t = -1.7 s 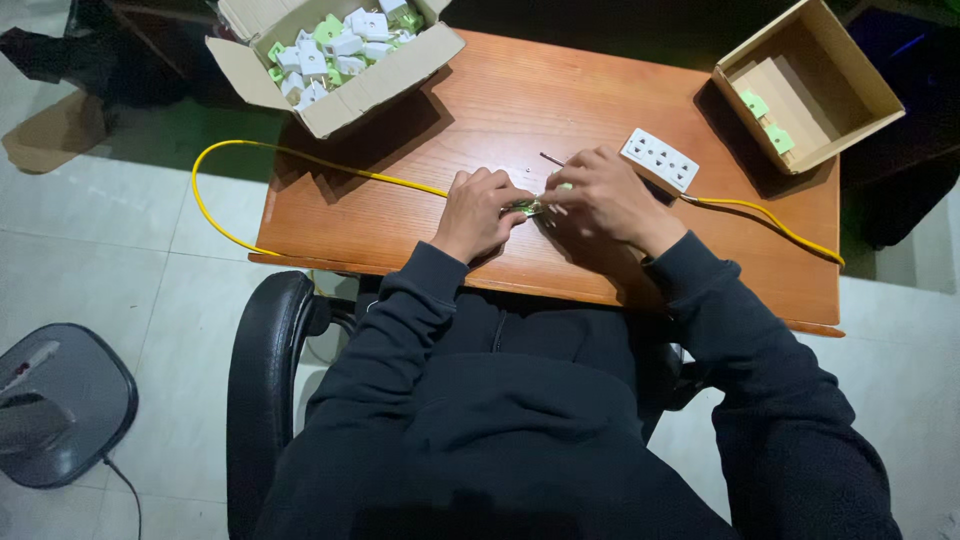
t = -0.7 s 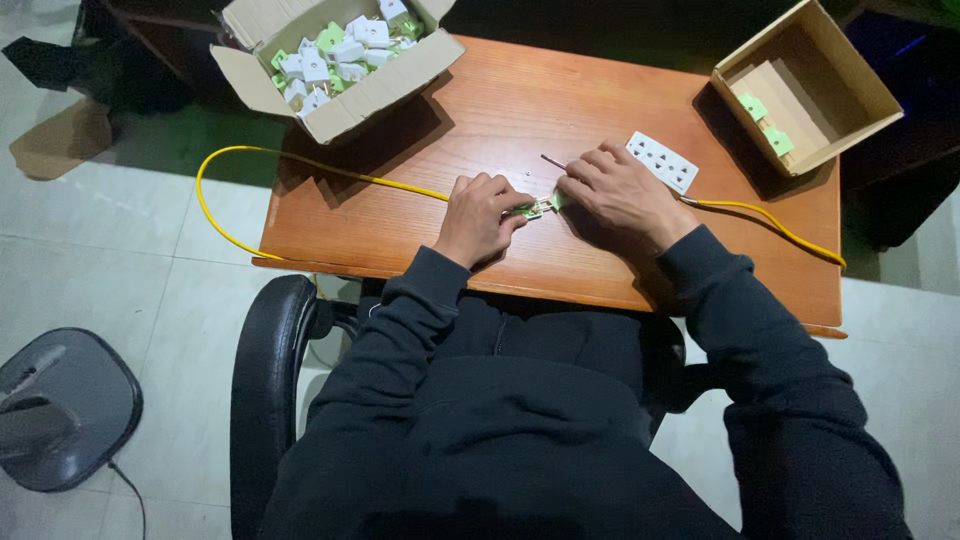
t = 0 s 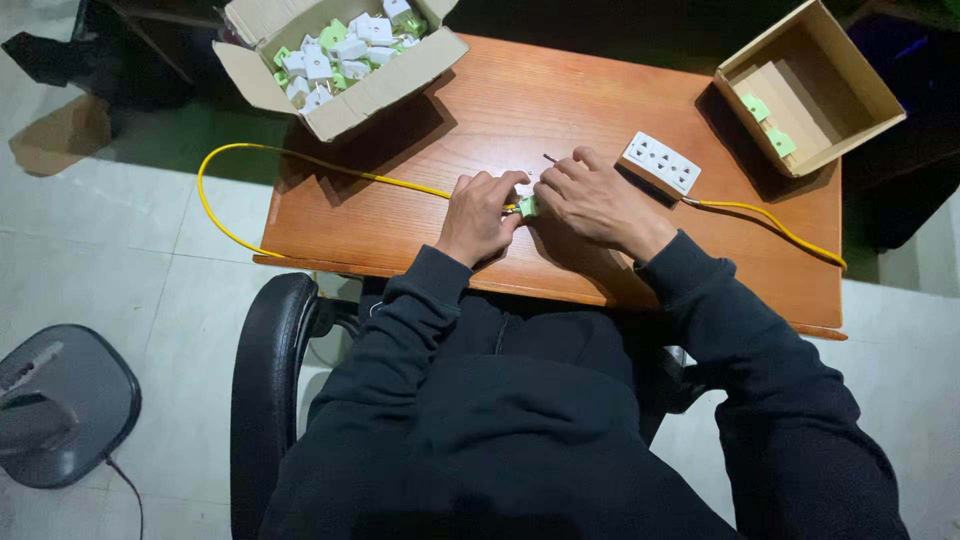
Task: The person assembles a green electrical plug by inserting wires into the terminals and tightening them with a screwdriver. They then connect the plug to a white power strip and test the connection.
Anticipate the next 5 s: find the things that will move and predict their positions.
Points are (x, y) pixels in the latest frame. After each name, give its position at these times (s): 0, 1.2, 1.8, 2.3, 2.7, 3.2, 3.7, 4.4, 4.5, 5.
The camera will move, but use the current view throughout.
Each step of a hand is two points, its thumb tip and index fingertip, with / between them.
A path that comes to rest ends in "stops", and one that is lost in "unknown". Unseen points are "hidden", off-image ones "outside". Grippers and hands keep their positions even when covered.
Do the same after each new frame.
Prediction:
left hand: (520, 220)/(527, 181) (517, 225)/(514, 214) (521, 224)/(515, 216) (517, 230)/(513, 223) (523, 229)/(516, 231) (527, 217)/(529, 205) (523, 216)/(519, 189) (525, 214)/(519, 203) (524, 213)/(516, 205) (531, 208)/(526, 203)
right hand: (552, 198)/(559, 197) (539, 214)/(535, 207) (532, 219)/(532, 203) (530, 233)/(536, 210) (531, 239)/(536, 213) (534, 224)/(524, 201) (527, 216)/(529, 184) (533, 210)/(543, 195) (532, 213)/(545, 197) (531, 209)/(563, 158)

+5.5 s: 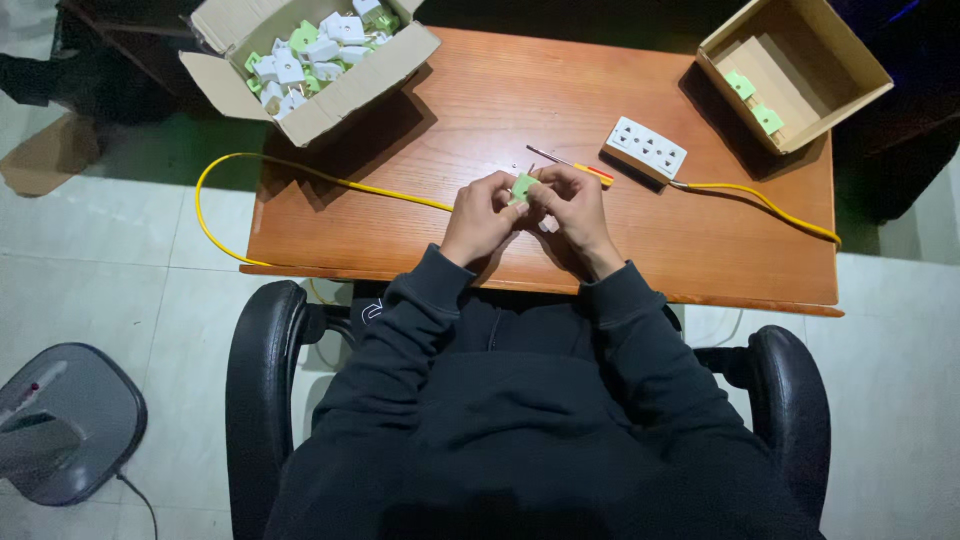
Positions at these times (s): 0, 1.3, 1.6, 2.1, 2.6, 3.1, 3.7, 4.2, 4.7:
green electrical plug: (525, 186) (530, 188) (521, 196) (515, 178) (497, 176) (513, 178) (519, 172) stops
left hand: (524, 206)/(524, 191) (530, 199)/(526, 191) (530, 203)/(523, 199) (517, 182)/(520, 181) (499, 181)/(501, 166) (515, 186)/(514, 173) stops
right hand: (528, 181)/(531, 171) (537, 178)/(537, 160) (524, 187)/(528, 176) (543, 176)/(531, 167) (512, 179)/(506, 163) (526, 165)/(527, 160) stops

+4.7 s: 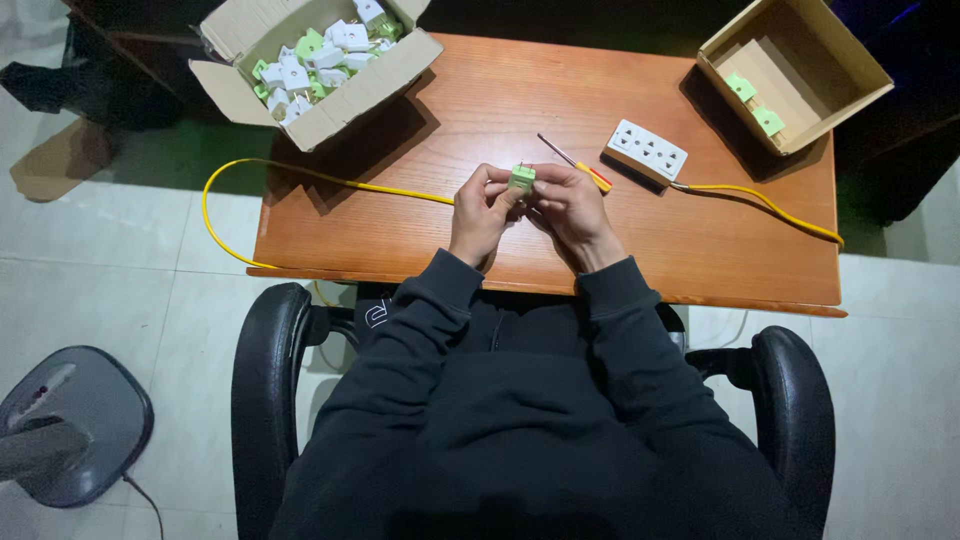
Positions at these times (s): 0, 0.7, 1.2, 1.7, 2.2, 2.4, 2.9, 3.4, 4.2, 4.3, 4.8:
yellow and red screwdriver: (578, 165) (578, 165) (574, 164) (585, 195) (578, 199) stops
right hand: (530, 180)/(522, 166) (529, 178)/(518, 170) (565, 191)/(572, 170) (607, 203)/(602, 186) (589, 209)/(588, 192) (583, 215)/(582, 199) (574, 217)/(583, 205) (576, 209)/(592, 202) (570, 216)/(588, 205) (573, 213)/(592, 201) (566, 208)/(591, 205)

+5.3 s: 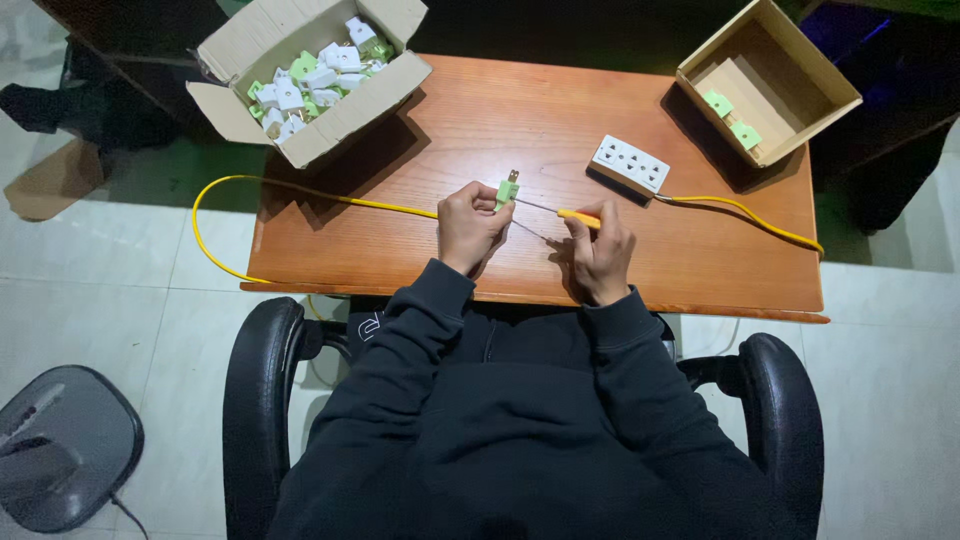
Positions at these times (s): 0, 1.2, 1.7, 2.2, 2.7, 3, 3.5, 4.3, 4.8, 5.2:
green electrical plug: (507, 191) (507, 192) (507, 193) (506, 194) (505, 193) (509, 197) (507, 195) (508, 195) (510, 189) (528, 207)
yellow and red screwdriver: (562, 213) (562, 214) (563, 215) (560, 215) (560, 216) (561, 218) (561, 217) (563, 215) (554, 190) (550, 180)
left hand: (509, 208)/(499, 197) (510, 208)/(500, 199) (510, 209)/(501, 200) (509, 209)/(501, 201) (507, 209)/(498, 199) (512, 213)/(503, 202) (507, 211)/(499, 201) (509, 211)/(501, 199) (510, 202)/(505, 178) (534, 215)/(532, 191)
right hand: (568, 215)/(584, 212) (566, 217)/(581, 215) (565, 215)/(583, 215) (557, 218)/(576, 216) (560, 220)/(577, 209) (561, 223)/(574, 218) (561, 217)/(580, 219) (562, 216)/(575, 210) (558, 204)/(559, 188) (534, 221)/(527, 180)

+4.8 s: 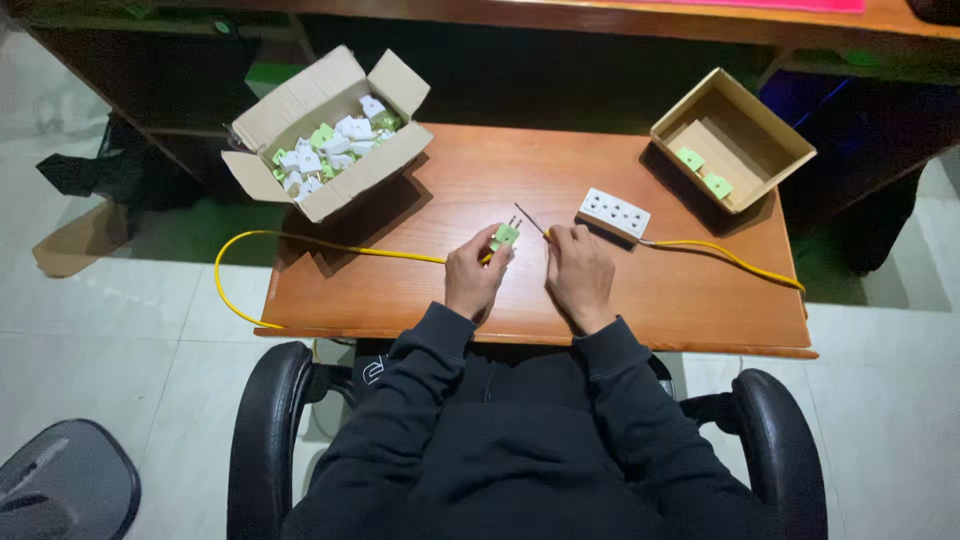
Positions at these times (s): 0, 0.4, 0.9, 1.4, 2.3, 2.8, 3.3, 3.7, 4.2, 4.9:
green electrical plug: (506, 235) (522, 251) (489, 225) (489, 226) (503, 240) (510, 227) (511, 230) stops
yellow and red screwdriver: (546, 235) (542, 227) (567, 212) (520, 181) stops
white power strip: (614, 214) (614, 214) (614, 214) (614, 214) (536, 243) stops
yellow cable: (315, 241) (324, 235) (309, 236) (307, 237) (311, 236) (321, 226) stops
left hand: (505, 247)/(501, 225) (529, 259)/(526, 237) (487, 236)/(477, 221) (485, 237)/(475, 222) (498, 242)/(497, 227) (502, 256)/(507, 209) (517, 222)/(513, 225) (521, 224)/(518, 225) (495, 274)/(490, 252) (514, 266)/(510, 226)
right hand: (550, 248)/(550, 234) (529, 264)/(521, 226) (537, 239)/(535, 231) (509, 222)/(500, 214) (546, 268)/(545, 226) (546, 268)/(543, 224) (546, 268)/(543, 225) (548, 268)/(545, 225) (548, 270)/(555, 215) (553, 264)/(564, 221)

